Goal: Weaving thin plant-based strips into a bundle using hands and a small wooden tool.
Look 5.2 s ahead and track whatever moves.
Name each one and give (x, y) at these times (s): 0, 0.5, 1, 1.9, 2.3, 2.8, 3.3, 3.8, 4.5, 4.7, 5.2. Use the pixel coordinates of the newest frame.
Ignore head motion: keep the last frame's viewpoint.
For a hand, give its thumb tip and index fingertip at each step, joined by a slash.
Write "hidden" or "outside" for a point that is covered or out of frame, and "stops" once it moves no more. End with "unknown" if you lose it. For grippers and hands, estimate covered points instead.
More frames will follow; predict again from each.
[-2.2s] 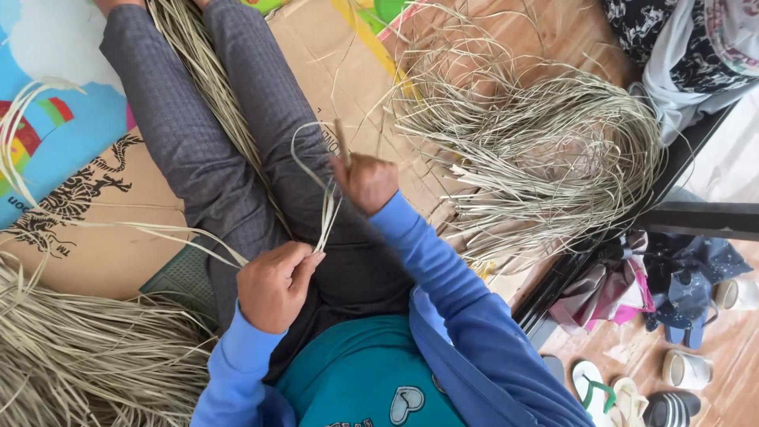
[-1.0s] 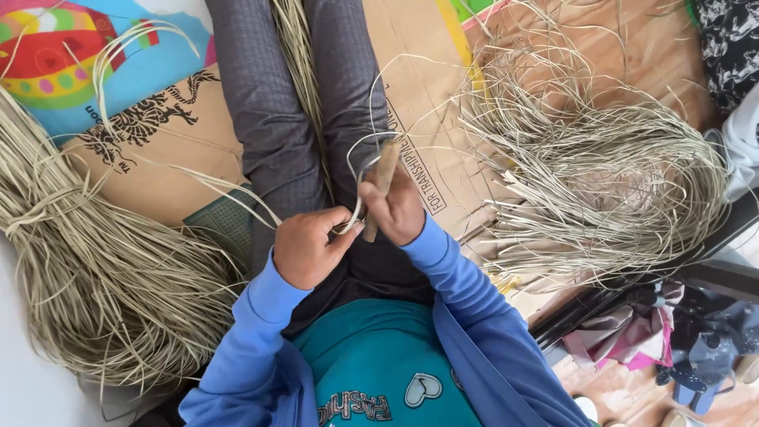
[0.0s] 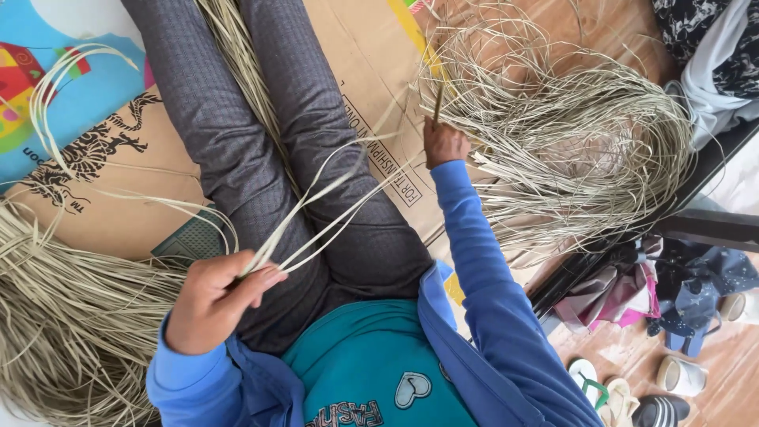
small flat wooden tool: (436, 111) (380, 209) (339, 179) (410, 167) (384, 214) (336, 197) (401, 100) (481, 114) (342, 186) (347, 191) (324, 195)
small bunch of thin plant strips: (251, 268) (319, 230) (323, 240) (332, 245) (327, 237) (332, 237) (277, 250) (262, 213) (295, 200) (305, 208) (320, 220)
left hand: (272, 278)/(278, 280) (332, 233)/(314, 246) (334, 238)/(319, 261) (332, 251)/(329, 259) (316, 240)/(316, 249) (323, 244)/(315, 244) (273, 254)/(277, 264) (262, 212)/(277, 222) (303, 201)/(299, 198) (309, 204)/(296, 204) (320, 212)/(315, 221)
right hand: (429, 115)/(433, 139) (364, 211)/(331, 216) (319, 194)/(351, 206) (391, 184)/(370, 190) (371, 226)/(393, 236) (323, 210)/(339, 204) (397, 106)/(405, 120) (468, 109)/(470, 109) (348, 210)/(355, 192) (348, 215)/(356, 198) (339, 198)/(349, 226)

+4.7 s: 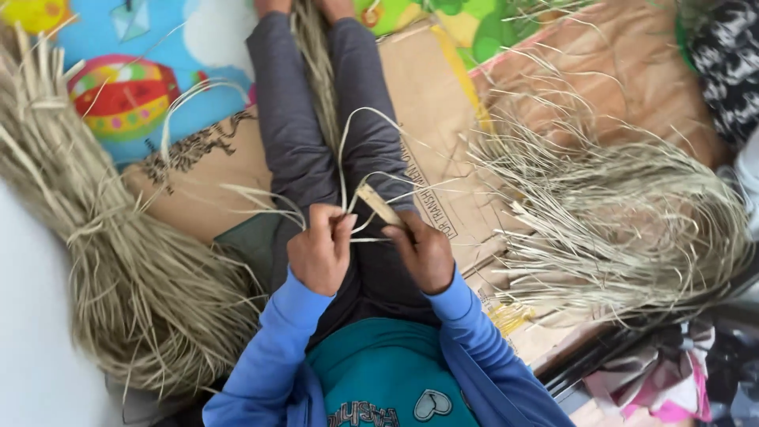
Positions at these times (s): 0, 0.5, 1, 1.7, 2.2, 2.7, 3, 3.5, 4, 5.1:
small flat wooden tool: (385, 211) (364, 212) (530, 200) (360, 208) (402, 201) (408, 214) (358, 228) (361, 220) (371, 209) (489, 201)
small bunch of thin plant strips: (346, 219) (357, 233) (282, 204) (349, 223) (325, 213) (300, 198) (305, 209) (334, 213) (332, 213) (267, 201)
left hand: (351, 216)/(340, 215) (359, 224)/(354, 232) (286, 195)/(284, 201) (341, 217)/(340, 219) (321, 208)/(318, 209) (300, 198)/(295, 198) (303, 203)/(304, 206) (327, 215)/(322, 215) (325, 214)/(324, 214) (275, 201)/(267, 203)
right hand: (384, 233)/(393, 219) (378, 217)/(382, 245) (538, 200)/(520, 237) (370, 217)/(371, 239) (412, 201)/(414, 237) (419, 207)/(405, 234) (365, 236)/(370, 253) (368, 228)/(371, 245) (369, 224)/(377, 232) (500, 199)/(491, 239)

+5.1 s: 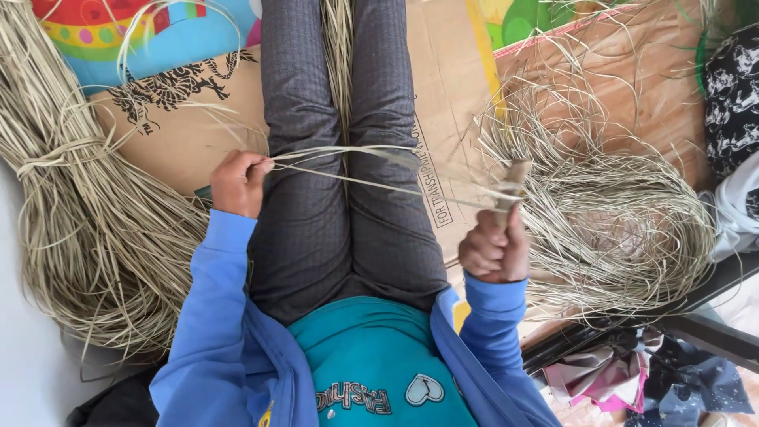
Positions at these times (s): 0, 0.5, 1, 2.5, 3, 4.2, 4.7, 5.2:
small flat wooden tool: (508, 199) (361, 197) (367, 190) (362, 190) (452, 167) (443, 170) (399, 184) (414, 192)
small bunch of thin plant strips: (273, 161) (349, 185) (348, 197) (363, 210) (280, 206) (190, 127) (396, 209) (413, 208)
left hand: (281, 163)/(272, 164) (348, 190)/(342, 188) (346, 197)/(340, 197) (357, 214)/(353, 212) (274, 218)/(271, 216) (157, 122)/(169, 122) (402, 214)/(392, 213) (420, 209)/(409, 215)
right hand: (519, 200)/(502, 236) (369, 206)/(362, 231) (382, 196)/(384, 225) (368, 200)/(368, 221) (453, 173)/(439, 196) (455, 170)/(432, 196) (408, 190)/(399, 198) (427, 199)/(418, 231)

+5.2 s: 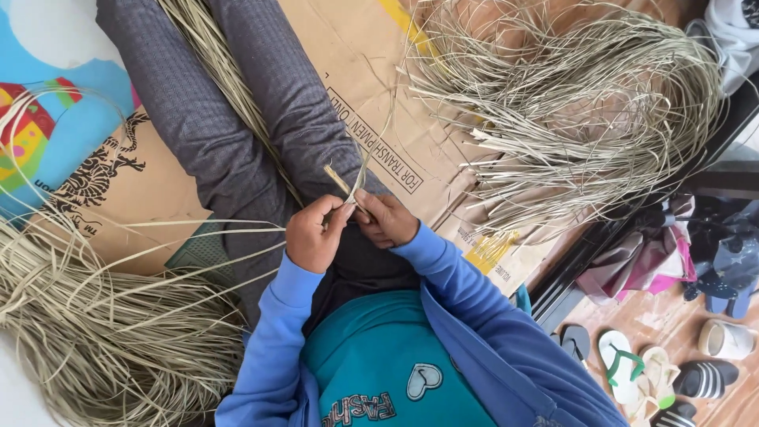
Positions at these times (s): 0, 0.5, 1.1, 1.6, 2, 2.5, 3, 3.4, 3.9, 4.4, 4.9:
small flat wooden tool: (345, 187) (411, 153) (383, 175) (386, 123) (436, 99) (367, 158) (414, 113) (444, 105) (379, 145) (416, 148) (408, 127)
small bunch of thin plant strips: (349, 204) (301, 204) (348, 214) (369, 225) (345, 235) (363, 225) (336, 252) (338, 244) (362, 229) (352, 227) (354, 239)
left hand: (351, 205)/(347, 214) (306, 206)/(303, 217) (350, 214)/(346, 222) (372, 227)/(361, 240) (351, 234)/(342, 246) (369, 225)/(362, 235) (343, 259)/(332, 271) (344, 247)/(334, 261) (370, 228)/(358, 241) (359, 226)/(349, 239) (361, 238)/(351, 253)
right hand: (360, 188)/(368, 222) (425, 159)/(421, 188) (370, 186)/(372, 181) (382, 133)/(395, 156) (418, 103)/(422, 131) (355, 173)/(378, 195) (404, 121)/(411, 141) (432, 106)/(442, 126) (364, 158)/(386, 179) (403, 147)/(383, 168) (384, 136)/(404, 160)

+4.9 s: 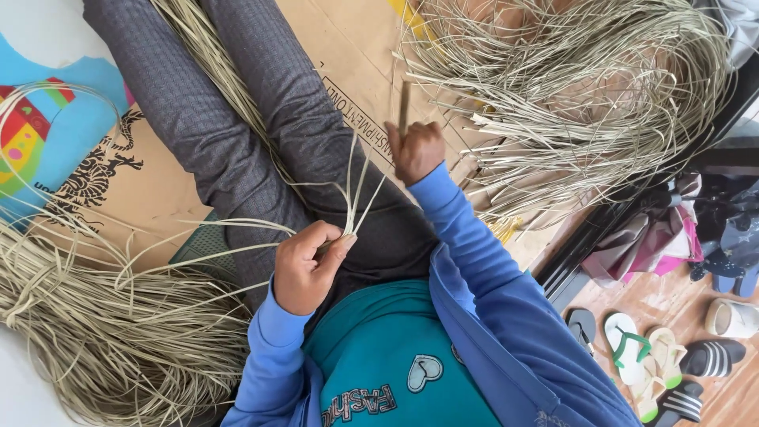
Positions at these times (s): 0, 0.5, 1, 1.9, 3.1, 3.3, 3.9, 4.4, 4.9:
small flat wooden tool: (403, 116) (364, 163) (426, 105) (404, 172) (415, 156) (475, 121) (419, 173) (424, 179) (388, 160)
small bunch of thin plant strips: (347, 235) (357, 218) (334, 246) (352, 199) (366, 206) (368, 208) (377, 206) (387, 202) (363, 200)
left hand: (354, 234)/(345, 249) (360, 218)/(355, 233) (340, 252)/(333, 265) (357, 198)/(356, 210) (371, 205)/(367, 217) (373, 211)/(370, 221) (378, 211)/(378, 216) (381, 207)/(377, 210) (360, 202)/(353, 196)
right hand: (379, 127)/(401, 150) (345, 174)/(370, 192) (406, 112)/(419, 136) (366, 185)/(372, 188) (392, 167)/(386, 165) (456, 124)/(439, 121) (404, 173)/(381, 174) (409, 183)/(388, 181) (381, 185)/(385, 194)

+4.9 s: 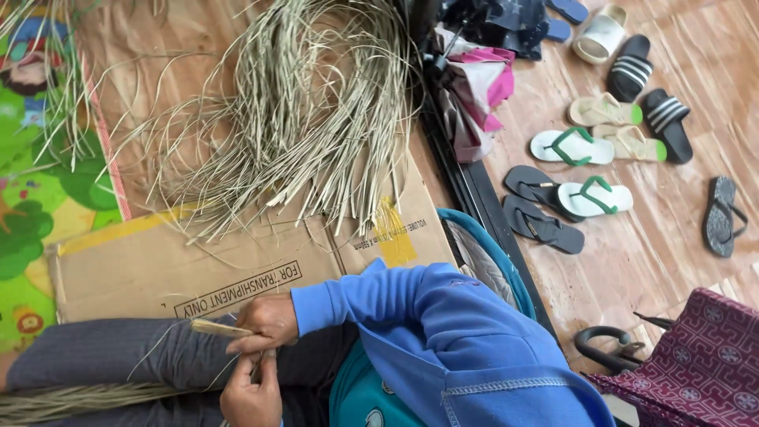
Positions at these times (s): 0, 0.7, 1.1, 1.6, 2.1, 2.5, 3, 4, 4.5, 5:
small flat wooden tool: (225, 331) (222, 285) (282, 183) (201, 407) (218, 419) (214, 281) (231, 191) (199, 387) (208, 295) (223, 228)
small bunch of thin plant strips: (257, 359) hidden hidden (238, 326) (230, 335) (257, 389) (294, 396) (249, 399) (245, 422) outside
right hand: (236, 352)/(258, 343) (219, 293)/(244, 290) (277, 188)/(278, 188) (221, 419)/(244, 390) (216, 417)/(229, 395) (195, 289)/(214, 280) (223, 200)/(254, 199) (199, 414)/(239, 380) (211, 311)/(242, 292) (220, 239)/(251, 232)

